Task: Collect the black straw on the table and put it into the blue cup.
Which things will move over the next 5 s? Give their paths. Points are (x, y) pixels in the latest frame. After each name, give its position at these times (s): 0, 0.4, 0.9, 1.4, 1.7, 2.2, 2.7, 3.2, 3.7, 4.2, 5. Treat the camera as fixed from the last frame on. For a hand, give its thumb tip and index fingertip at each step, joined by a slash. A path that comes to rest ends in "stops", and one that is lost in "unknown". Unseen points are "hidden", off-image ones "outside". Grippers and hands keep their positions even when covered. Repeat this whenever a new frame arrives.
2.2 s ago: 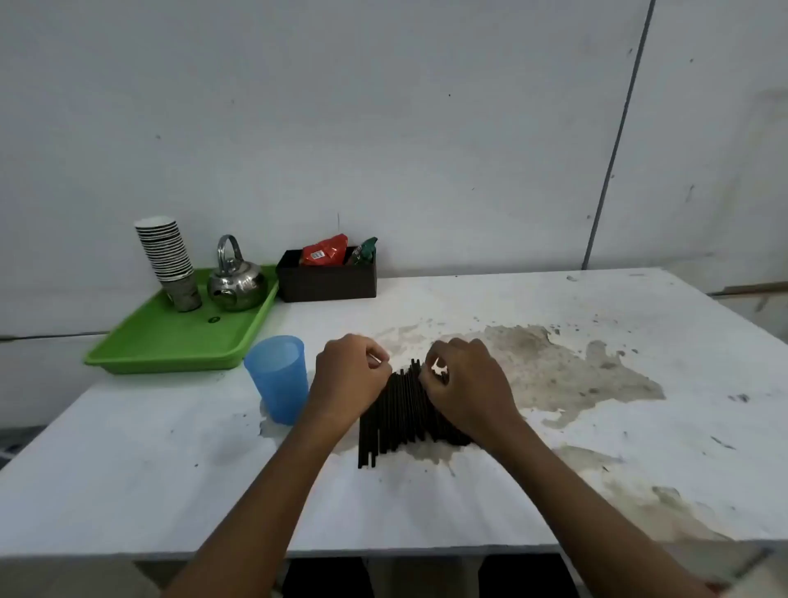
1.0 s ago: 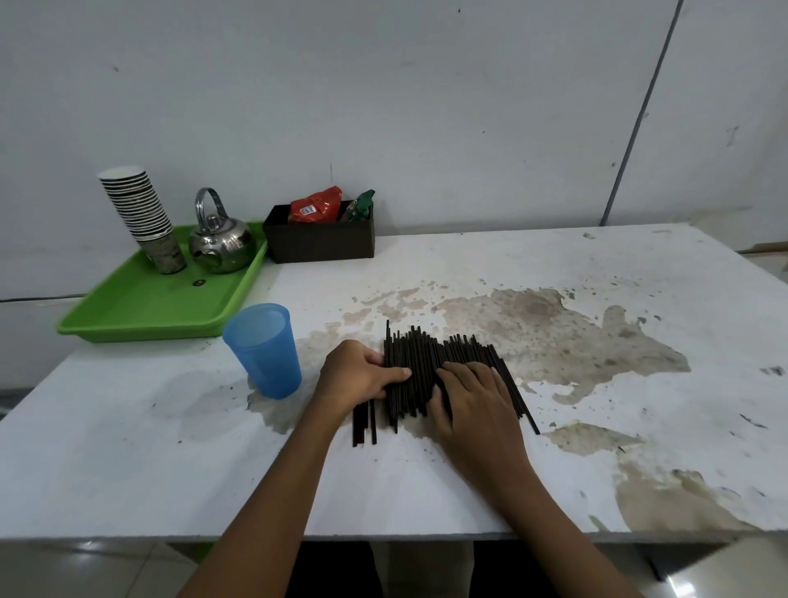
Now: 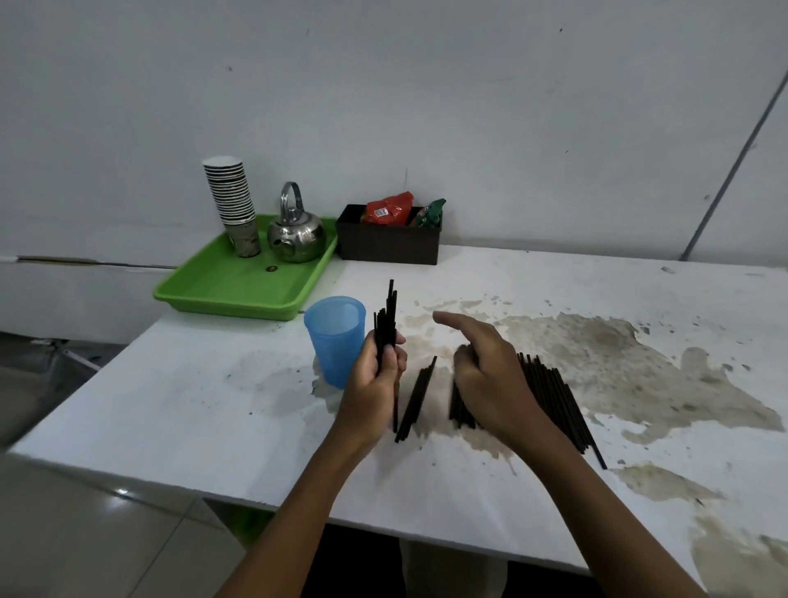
bunch of black straws: (387, 339) (392, 354) (389, 361) (384, 356) (334, 295) (276, 271) (304, 291) (337, 319) stops
left hand: (388, 347)/(405, 344) (395, 363)/(413, 363) (397, 361)/(410, 366) (389, 356)/(406, 357) (345, 294)/(361, 296) (279, 247)/(291, 244) (310, 270)/(328, 273) (331, 291)/(304, 266) (421, 319)/(426, 315) (504, 368)/(469, 367) (508, 377)/(477, 387)
right hand: (464, 350)/(434, 311) (442, 341)/(398, 289) (440, 357)/(385, 314) (443, 353)/(397, 302) (387, 361)/(389, 310) (312, 352)/(345, 299) (315, 352)/(347, 303) (319, 369)/(344, 314) (470, 380)/(470, 361) (530, 406)/(525, 384) (527, 406)/(522, 386)

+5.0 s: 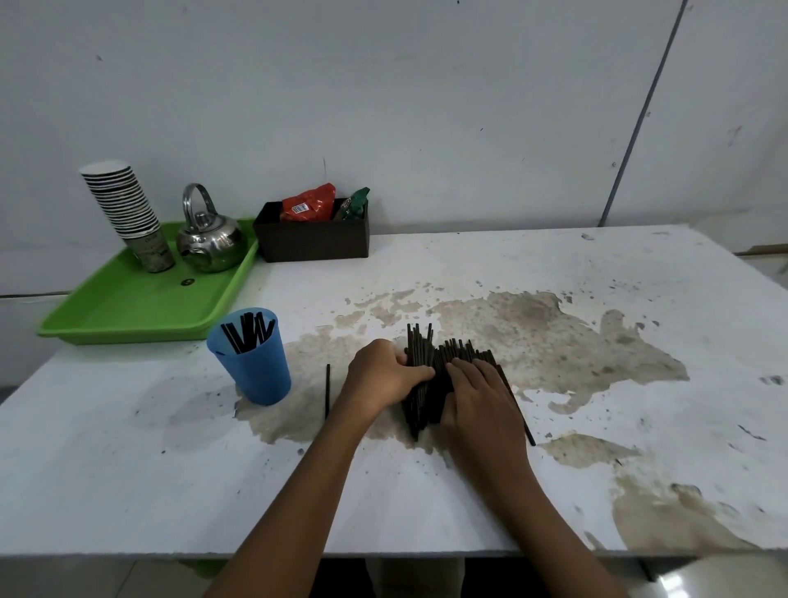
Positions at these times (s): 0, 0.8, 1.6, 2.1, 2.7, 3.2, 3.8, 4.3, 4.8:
bunch of black straws: (420, 364) (370, 313) (371, 293) (372, 293) (347, 286) (277, 257) (175, 281) (205, 309) (243, 338)
left hand: (437, 368)/(410, 381) (374, 304)/(387, 301) (376, 292)/(385, 295) (377, 292)/(389, 295) (350, 281)/(365, 276) (299, 233)/(305, 242) (171, 248)/(187, 244) (209, 289)/(235, 288) (227, 308)/(220, 280)
right hand: (456, 395)/(453, 374) (453, 349)/(432, 321) (400, 279)/(370, 232) (403, 287)/(370, 245) (384, 274)/(362, 249) (278, 371)/(282, 317) (245, 391)/(274, 341) stops

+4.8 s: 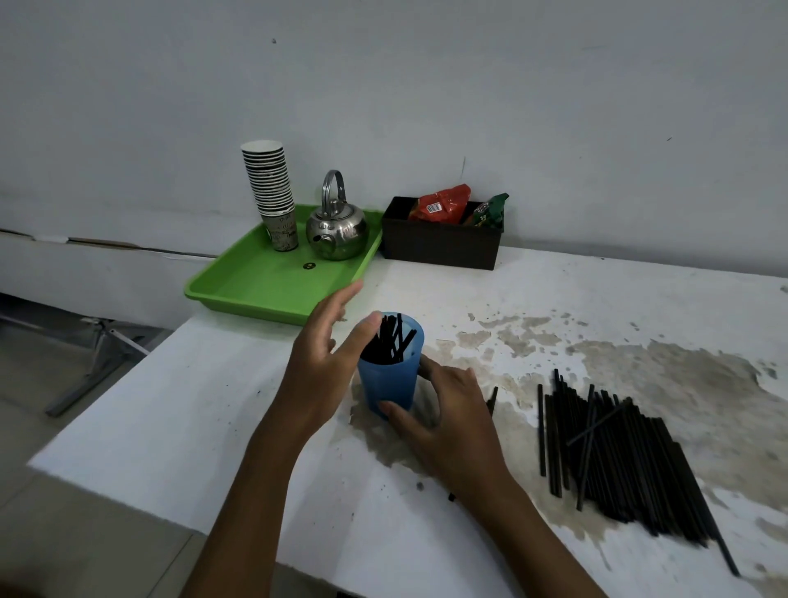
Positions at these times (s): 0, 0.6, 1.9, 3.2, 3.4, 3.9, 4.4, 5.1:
bunch of black straws: hidden hidden (577, 423) (579, 350) (553, 315) (552, 331) (550, 337) (543, 336)
left hand: (376, 312)/(369, 279) (483, 367)/(493, 367) (609, 408)/(583, 427) (594, 345)/(604, 354) (560, 314)/(577, 316) (558, 329)/(578, 328) (572, 334)/(580, 313) (566, 325)/(584, 324)
right hand: (380, 400)/(409, 348) (548, 392)/(536, 369) (672, 432)/(642, 371) (669, 422)/(644, 362) (658, 421)/(627, 364) (622, 382)/(601, 310) (578, 340)/(555, 294) (588, 351)/(567, 296)

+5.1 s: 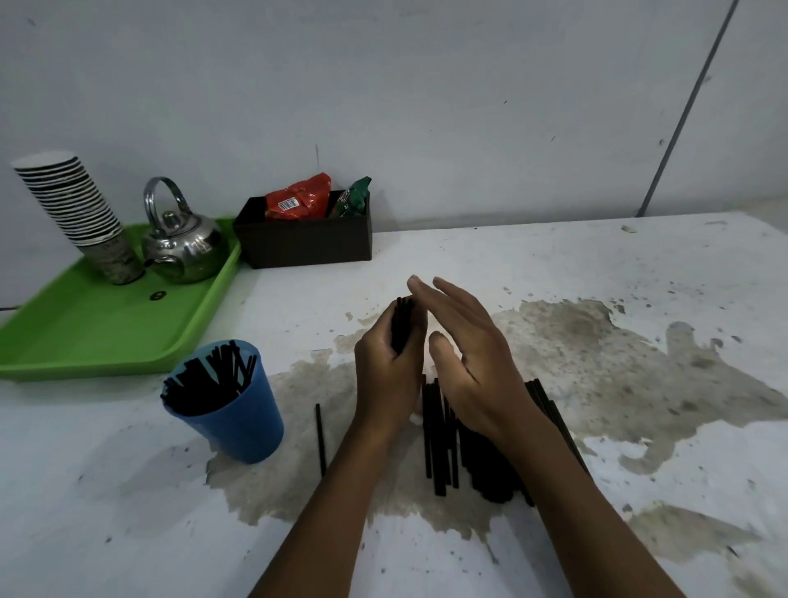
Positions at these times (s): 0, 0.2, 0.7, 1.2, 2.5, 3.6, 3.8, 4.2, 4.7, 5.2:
bunch of black straws: (401, 327) (407, 331) (293, 276) (113, 342) (212, 385) hidden hidden hidden hidden hidden
bunch of black straws: hidden hidden hidden hidden hidden (477, 433) (490, 428) (498, 424) (479, 407) (413, 355)
left hand: (423, 310)/(436, 306) (428, 314)/(439, 321) (308, 232)/(352, 227) (70, 246)/(143, 235) (197, 330)/(206, 294) (497, 396)/(464, 379) (536, 407)/(471, 387) (524, 407)/(479, 421) (516, 388)/(468, 375) (427, 324)/(435, 325)
right hand: (441, 335)/(413, 280) (432, 337)/(406, 287) (370, 370)/(360, 320) (207, 453)/(239, 369) (214, 450)/(230, 388) (509, 349)/(503, 347) (536, 343)/(529, 340) (533, 344)/(526, 341) (526, 346)/(518, 343) (504, 355)/(498, 354)

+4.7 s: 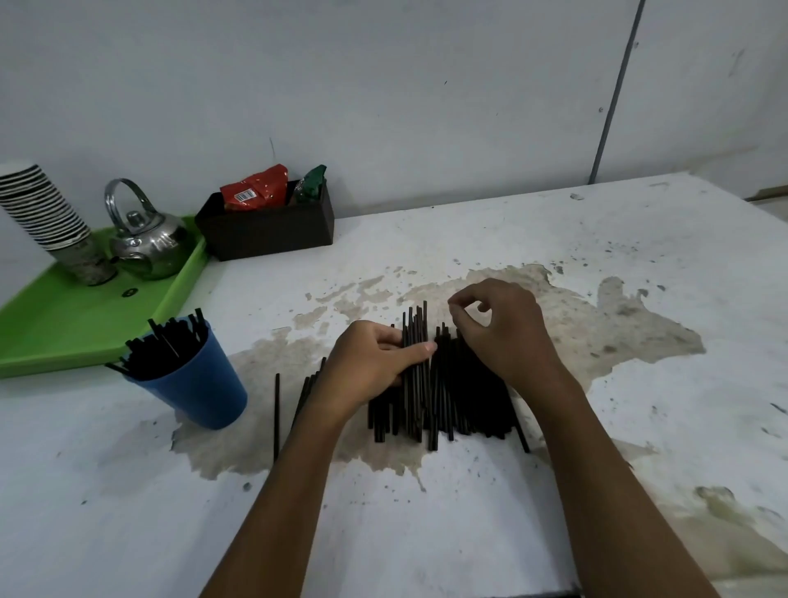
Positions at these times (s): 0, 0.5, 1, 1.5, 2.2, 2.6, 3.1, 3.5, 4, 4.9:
bunch of black straws: (415, 364) (354, 322) (332, 290) (331, 294) (338, 294) (336, 293) (341, 294) (296, 280) (76, 277) (95, 338)
left hand: (443, 342)/(410, 338) (364, 293)/(375, 294) (339, 286)/(354, 277) (335, 290)/(359, 285) (342, 284)/(362, 290) (343, 286)/(361, 289) (346, 283)/(369, 292) (297, 269)/(328, 275) (87, 221)/(106, 233) (100, 306)/(129, 294)
right hand: (455, 305)/(449, 304) (436, 315)/(431, 315) (382, 307)/(369, 291) (384, 287)/(338, 249) (393, 300)/(342, 258) (383, 299)/(334, 240) (396, 293)/(343, 258) (378, 291)/(341, 241) (215, 408)/(237, 326) (175, 408)/(196, 355)

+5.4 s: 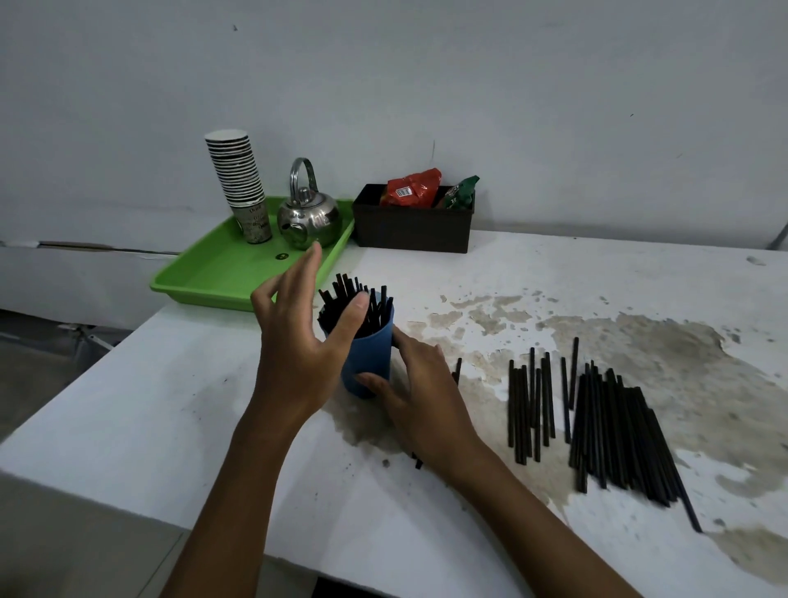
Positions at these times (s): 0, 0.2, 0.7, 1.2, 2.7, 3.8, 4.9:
bunch of black straws: hidden hidden hidden (604, 424) (543, 353) (488, 309) (493, 302)
left hand: (362, 299)/(320, 241) (348, 299)/(321, 245) (479, 351)/(478, 342) (643, 394)/(595, 391) (570, 330)/(557, 327) (489, 294)/(506, 294) (493, 289)/(512, 284)
right hand: (356, 368)/(371, 321) (355, 367)/(371, 321) (506, 330)/(496, 311) (653, 342)/(625, 328) (632, 341)/(593, 310) (514, 357)/(520, 311) (515, 352)/(534, 301)

